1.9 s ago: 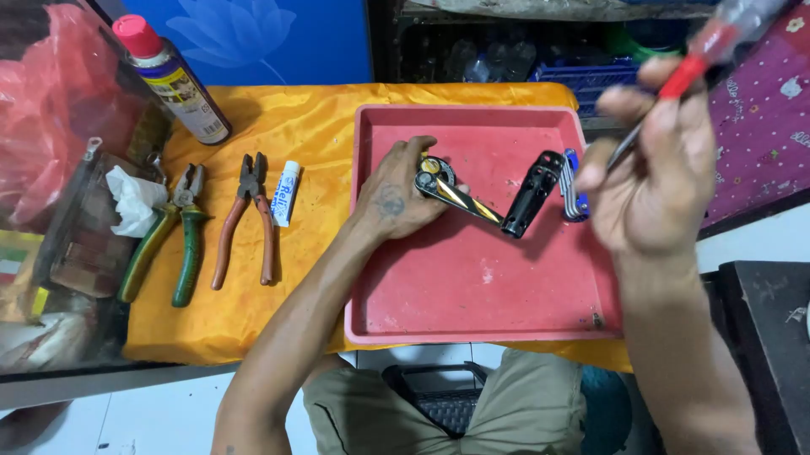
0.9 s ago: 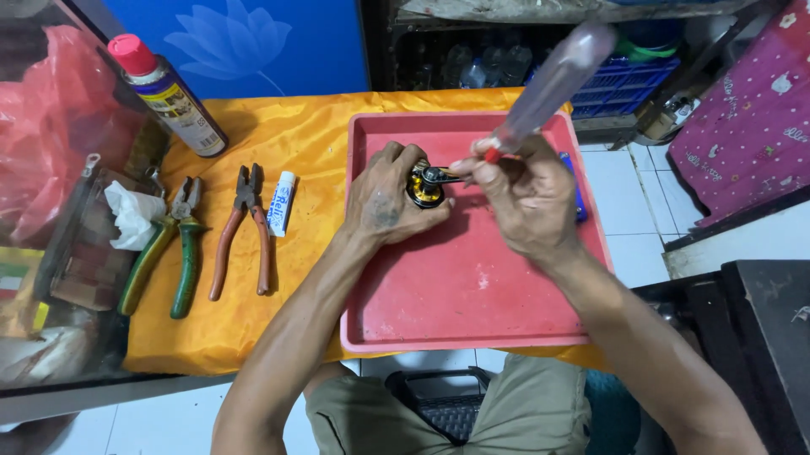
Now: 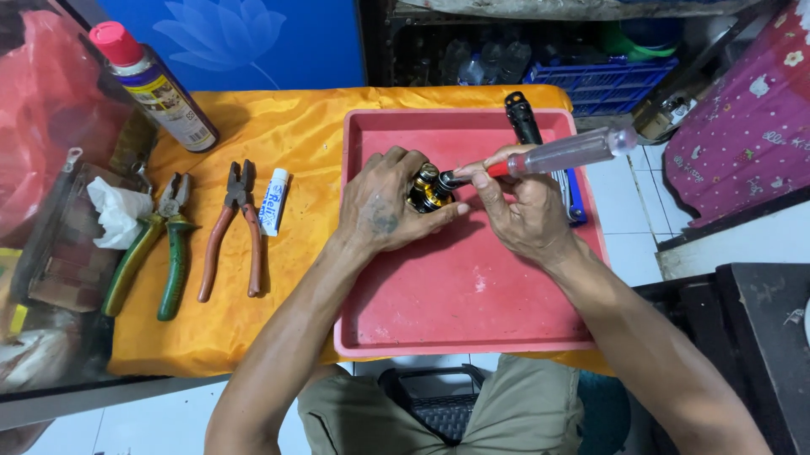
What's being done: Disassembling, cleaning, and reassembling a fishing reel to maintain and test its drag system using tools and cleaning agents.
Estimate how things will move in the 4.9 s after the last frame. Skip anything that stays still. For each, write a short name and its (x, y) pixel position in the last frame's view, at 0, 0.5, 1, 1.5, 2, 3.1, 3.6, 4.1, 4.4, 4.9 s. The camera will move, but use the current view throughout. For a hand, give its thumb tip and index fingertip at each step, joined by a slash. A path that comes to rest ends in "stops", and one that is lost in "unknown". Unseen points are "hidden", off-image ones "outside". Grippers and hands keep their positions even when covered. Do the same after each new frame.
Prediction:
black and gold fishing reel: (428, 190) (430, 194) (433, 209) (438, 232) (430, 204) (433, 199) (434, 193) (443, 200) stops
screwdriver with clear and red handle: (534, 161) (544, 138) (547, 139) (538, 148) (546, 166) (538, 153) (540, 178) (554, 137) (546, 141) (543, 149)
left hand: (461, 212)/(425, 180) (456, 197)/(427, 181) (419, 180)/(438, 173) (463, 229)/(441, 213) (447, 226)/(428, 187) (456, 220)/(429, 183) (459, 207)/(431, 179) (447, 197)/(440, 176) (461, 209)/(436, 182) (464, 208)/(446, 180)
right hand: (479, 170)/(484, 163) (488, 161)/(496, 150) (491, 159)/(495, 149) (476, 169)/(479, 161) (481, 184)/(487, 174) (470, 179)/(475, 170) (460, 182)/(474, 178) (491, 150)/(497, 146) (489, 148)/(495, 143) (485, 155)/(493, 148)

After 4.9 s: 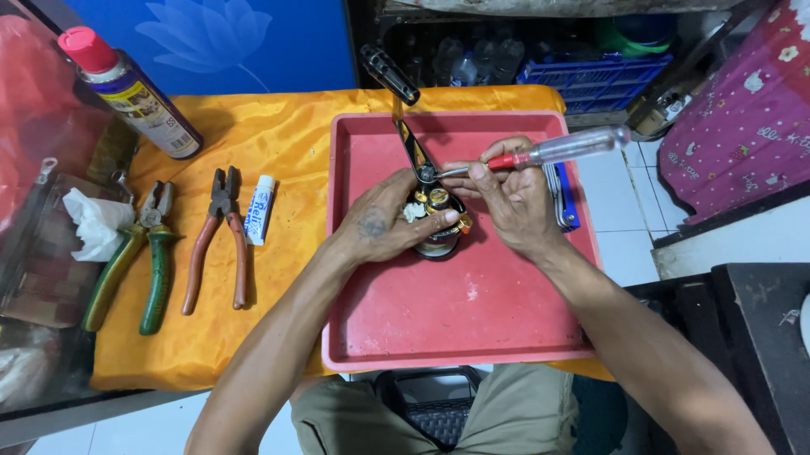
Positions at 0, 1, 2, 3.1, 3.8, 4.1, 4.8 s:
screwdriver with clear and red handle: (532, 155) (526, 170) (528, 183) (542, 165) (546, 148) (539, 148) (531, 150)
left hand: (452, 217)/(434, 187) (455, 219)/(429, 192) (453, 218)/(430, 189) (414, 207)/(427, 200) (410, 200)/(432, 192) (433, 190)/(436, 175) (441, 204)/(428, 176)
right hand: (472, 162)/(481, 154) (460, 182)/(471, 174) (474, 174)/(487, 165) (482, 162)/(491, 156) (497, 154)/(500, 149) (485, 153)/(491, 150) (478, 159)/(482, 153)

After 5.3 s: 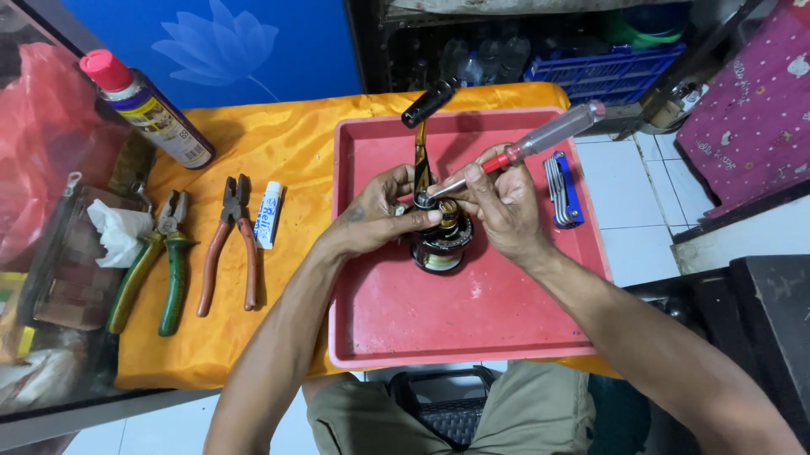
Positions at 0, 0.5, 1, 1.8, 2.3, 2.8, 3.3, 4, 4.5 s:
black and gold fishing reel: (439, 225) (435, 213) (414, 207) stops
screwdriver with clear and red handle: (518, 152) (520, 158) (524, 185) (520, 202) (515, 208) (503, 211) (500, 218) (505, 208) (503, 207)
left hand: (441, 217)/(436, 187) (446, 218)/(422, 179) (438, 195)/(400, 173) (438, 193)/(403, 174) stops
right hand: (470, 165)/(476, 157) (465, 166)/(475, 162) (456, 183)/(482, 176) (447, 189)/(471, 185) (439, 188)/(463, 185) (437, 192)/(460, 188) (436, 192)/(456, 192) stops

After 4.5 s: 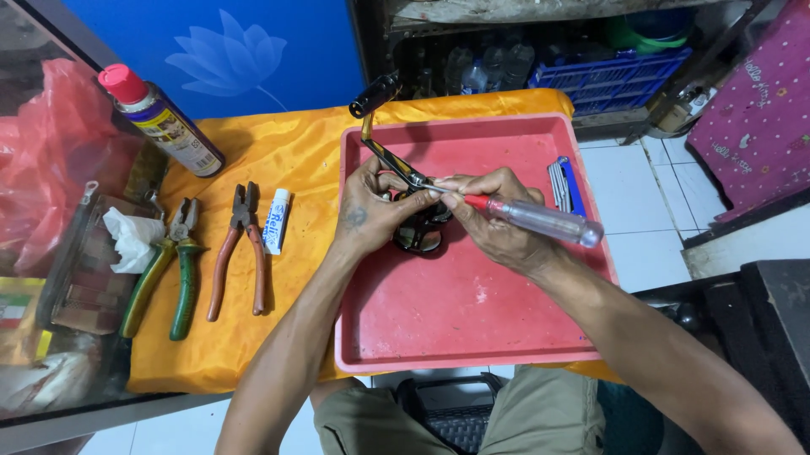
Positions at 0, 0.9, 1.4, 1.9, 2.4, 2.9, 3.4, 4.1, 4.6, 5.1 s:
black and gold fishing reel: (419, 216) (420, 215) (424, 213) (436, 214) (442, 210) (437, 216) stops
screwdriver with clear and red handle: (506, 210) (505, 214) (510, 200) (515, 188) (517, 181) (517, 190) (516, 189) (507, 193) (505, 190) (497, 201)
left hand: (439, 195)/(413, 176) (442, 192)/(415, 174) (442, 191)/(423, 156) (439, 190)/(440, 169) (431, 183)/(448, 173) (445, 203)/(446, 178) (440, 204)/(440, 176) (444, 205)/(454, 175) (432, 196)/(449, 176) (427, 197)/(448, 184)
right hand: (436, 194)/(455, 193) (437, 195)/(456, 192) (438, 187)/(457, 185) (450, 183)/(467, 178) (454, 179)/(467, 172) (452, 177)/(467, 173) (453, 180)/(467, 178) (446, 189)/(463, 183) (449, 184)/(464, 180) (434, 186)/(448, 181)

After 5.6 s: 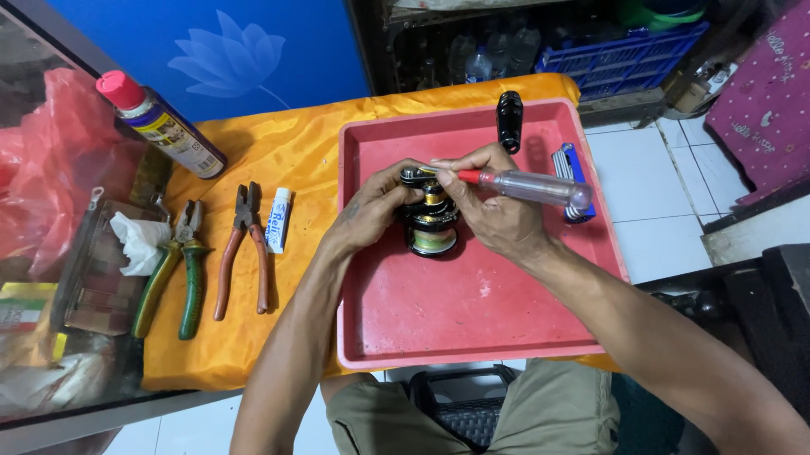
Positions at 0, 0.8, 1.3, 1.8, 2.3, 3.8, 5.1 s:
screwdriver with clear and red handle: (501, 181) (584, 165) (570, 127) (517, 163) (519, 163) (521, 166) (502, 179)
right hand: (435, 175)/(450, 169) (504, 149)/(525, 144) (514, 117)/(524, 122) (439, 171)/(462, 165) (433, 165)/(454, 168) (455, 170)/(478, 165) (429, 180)/(439, 173)

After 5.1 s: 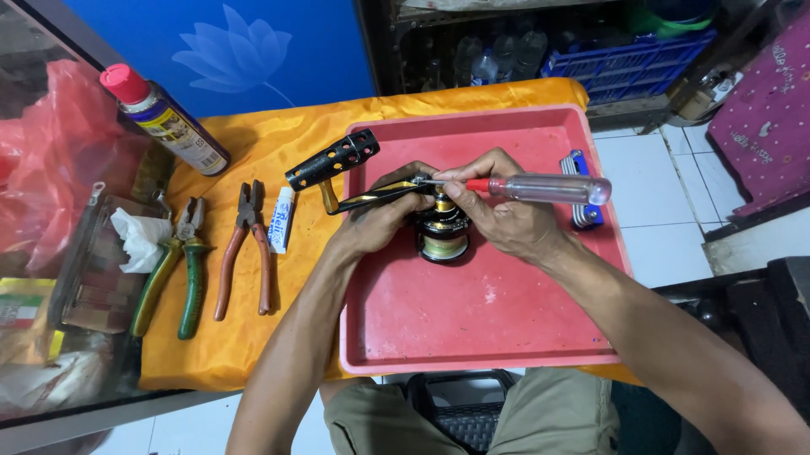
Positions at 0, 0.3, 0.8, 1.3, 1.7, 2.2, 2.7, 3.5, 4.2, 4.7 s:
screwdriver with clear and red handle: (513, 186) (510, 185) (516, 179) (517, 191) (513, 189) (512, 184) (512, 186) (577, 155) (533, 180) (515, 191)
right hand: (438, 185)/(449, 178) (439, 184)/(452, 178) (449, 178)/(459, 171) (444, 181)/(455, 175) (446, 185)/(456, 181) (447, 184)/(456, 177) (448, 184)/(455, 178) (507, 147)/(514, 146) (466, 173)/(472, 167) (448, 185)/(451, 179)

